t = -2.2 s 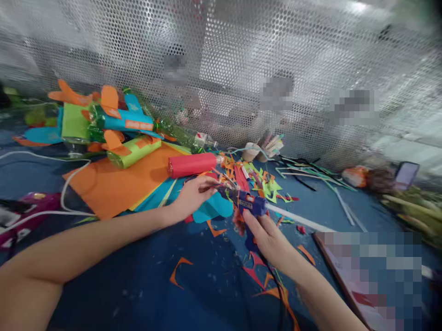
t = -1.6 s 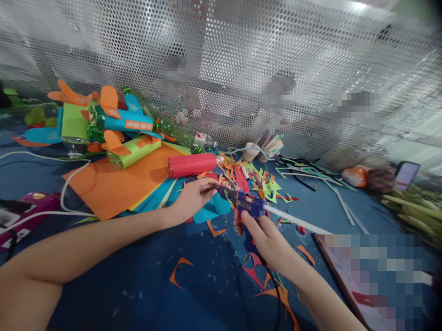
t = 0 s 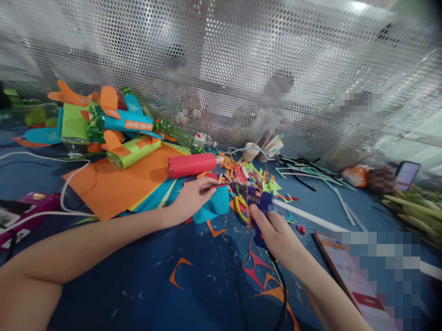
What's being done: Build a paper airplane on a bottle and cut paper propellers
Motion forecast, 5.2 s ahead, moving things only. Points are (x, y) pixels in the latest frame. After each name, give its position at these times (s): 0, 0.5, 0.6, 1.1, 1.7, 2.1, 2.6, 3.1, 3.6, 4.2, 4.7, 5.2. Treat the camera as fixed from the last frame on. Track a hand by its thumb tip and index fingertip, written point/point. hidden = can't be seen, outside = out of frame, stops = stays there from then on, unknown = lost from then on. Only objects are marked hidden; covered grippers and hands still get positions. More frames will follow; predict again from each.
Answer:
dark blue hot glue gun: (260, 200) (251, 206) (251, 206) (250, 207) (259, 199) (265, 196) (268, 217) hidden hidden hidden hidden hidden
blue paper wing: (220, 200) (219, 204) (219, 204) (220, 204) (220, 201) (219, 201) (221, 203) (232, 222) (231, 228) (233, 222) (233, 224) (228, 226)
left hand: (215, 190)/(219, 185) (216, 191)/(221, 187) (216, 192)/(220, 188) (216, 193)/(220, 188) (215, 190)/(219, 186) (215, 190)/(219, 186) (217, 190)/(220, 185) (228, 207)/(236, 205) (229, 218)/(242, 216) (226, 214)/(240, 211) (230, 210)/(236, 204) (229, 210)/(235, 206)
right hand: (249, 205)/(248, 223) (242, 211)/(240, 229) (240, 211)/(239, 230) (240, 212)/(239, 230) (249, 204)/(249, 226) (256, 200)/(253, 222) (271, 231)/(274, 219) (248, 202)/(243, 207) (241, 216)/(244, 215) (252, 203)/(238, 208) (243, 211)/(235, 214) (237, 212)/(234, 212)

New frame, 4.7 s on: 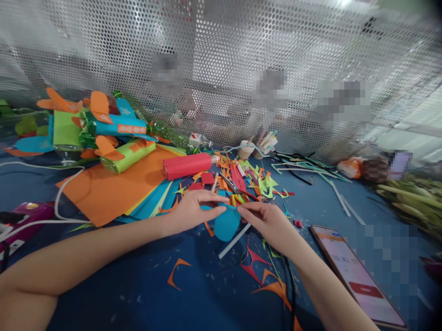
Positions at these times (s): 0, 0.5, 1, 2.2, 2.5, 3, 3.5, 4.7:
blue paper wing: (227, 222) (222, 224) (229, 215) (233, 213) (228, 229) (212, 230) stops
blue paper wing: (207, 210) (207, 210) (207, 210) (216, 196) (213, 206) (219, 214) (219, 222) (224, 220)
left hand: (225, 209)/(230, 202) (223, 209)/(230, 205) (221, 203)/(229, 199) (212, 189)/(216, 187) (216, 189)/(221, 183) (220, 195)/(223, 193) (225, 209)/(231, 209) (221, 200)/(226, 197)
right hand: (238, 209)/(231, 212) (232, 210)/(230, 210) (243, 208)/(233, 200) (245, 201)/(240, 195) (234, 207)/(228, 204) (237, 206)/(227, 203) (232, 210)/(229, 210) (240, 203)/(235, 202)

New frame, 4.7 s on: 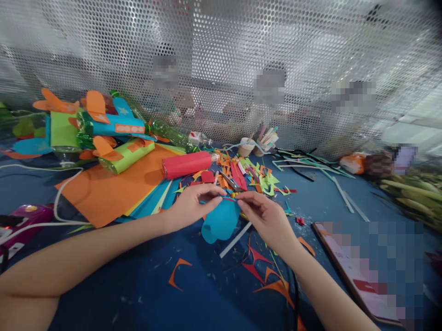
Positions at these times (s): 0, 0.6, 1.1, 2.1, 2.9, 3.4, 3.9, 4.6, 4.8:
dark blue hot glue gun: hidden (268, 224) (263, 206) (241, 199) (241, 199) (243, 198) (239, 200) (245, 197) (246, 196)
blue paper wing: (224, 219) (215, 202) (212, 194) (216, 203) (216, 203) (216, 202) (216, 204) (217, 201) (217, 200)
left hand: (221, 199)/(226, 196) (212, 186)/(214, 184) (204, 181)/(205, 177) (209, 188)/(213, 183) stops
right hand: (240, 202)/(235, 200) (264, 204)/(277, 215) (268, 216)/(272, 213) (231, 206)/(227, 219) (231, 205)/(226, 218) (233, 203)/(231, 220) (229, 206)/(230, 225) (234, 202)/(235, 221) (235, 200)/(239, 220)

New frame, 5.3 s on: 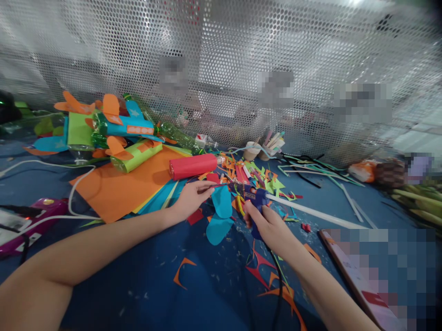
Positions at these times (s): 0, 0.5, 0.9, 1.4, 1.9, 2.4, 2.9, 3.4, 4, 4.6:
dark blue hot glue gun: (256, 196) (261, 198) (264, 211) hidden hidden hidden hidden hidden (261, 222) hidden
blue paper wing: (222, 201) (221, 202) (221, 203) (236, 232) (233, 228) (233, 232) (234, 229) (233, 227) (234, 239) (237, 231)
left hand: (215, 190)/(218, 185) (214, 190)/(217, 186) (215, 189)/(216, 185) (231, 213)/(238, 213) (230, 214)/(238, 215) (231, 217)/(238, 216) (230, 211)/(234, 209) (228, 209)/(233, 208) (232, 215)/(236, 213) (227, 208)/(234, 208)
right hand: (245, 200)/(247, 220) (253, 206)/(255, 206) (271, 227)/(272, 213) (249, 205)/(245, 209) (245, 216)/(243, 215) (241, 213)/(241, 215) (247, 213)/(241, 209) (250, 208)/(241, 205) (242, 217)/(238, 215) (252, 213)/(242, 205)

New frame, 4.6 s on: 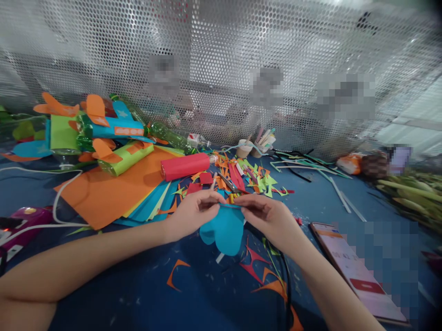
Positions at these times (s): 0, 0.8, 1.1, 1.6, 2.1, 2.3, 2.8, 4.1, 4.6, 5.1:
blue paper wing: (229, 229) (212, 228) (212, 226) (208, 216) (222, 221) (225, 216) (224, 214) (224, 219) (232, 217) (231, 226)
bottle wrapped in red paper: (187, 165) (187, 165) (187, 165) (187, 165) (187, 165) (187, 165) (187, 165) (187, 164) (199, 159) (199, 164)
left hand: (219, 207)/(225, 206) (219, 211)/(221, 207) (217, 207)/(219, 203) (221, 204)/(225, 204) (222, 206)/(221, 199) (221, 200)/(220, 196) (218, 195)/(219, 191) (192, 173)/(186, 148) (187, 154)/(190, 157) unknown
right hand: (243, 211)/(233, 203) (233, 212)/(228, 208) (236, 205)/(241, 218) (230, 211)/(225, 208) (232, 209)/(228, 204) (243, 195)/(232, 200) (236, 203)/(231, 202) (237, 203)/(234, 201) (242, 197)/(238, 197) (236, 202)/(230, 200)

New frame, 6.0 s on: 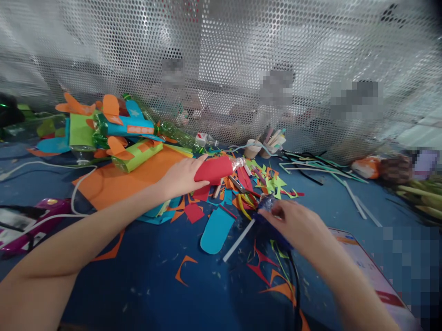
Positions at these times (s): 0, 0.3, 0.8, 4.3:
dark blue hot glue gun: (268, 217) (265, 212) (263, 203) hidden
left hand: (209, 182)/(207, 156) (210, 184)/(209, 161) (214, 181)/(208, 162) (216, 178)/(210, 168)
right hand: (259, 211)/(269, 218) (267, 226)/(272, 217) (248, 202)/(253, 202) unknown

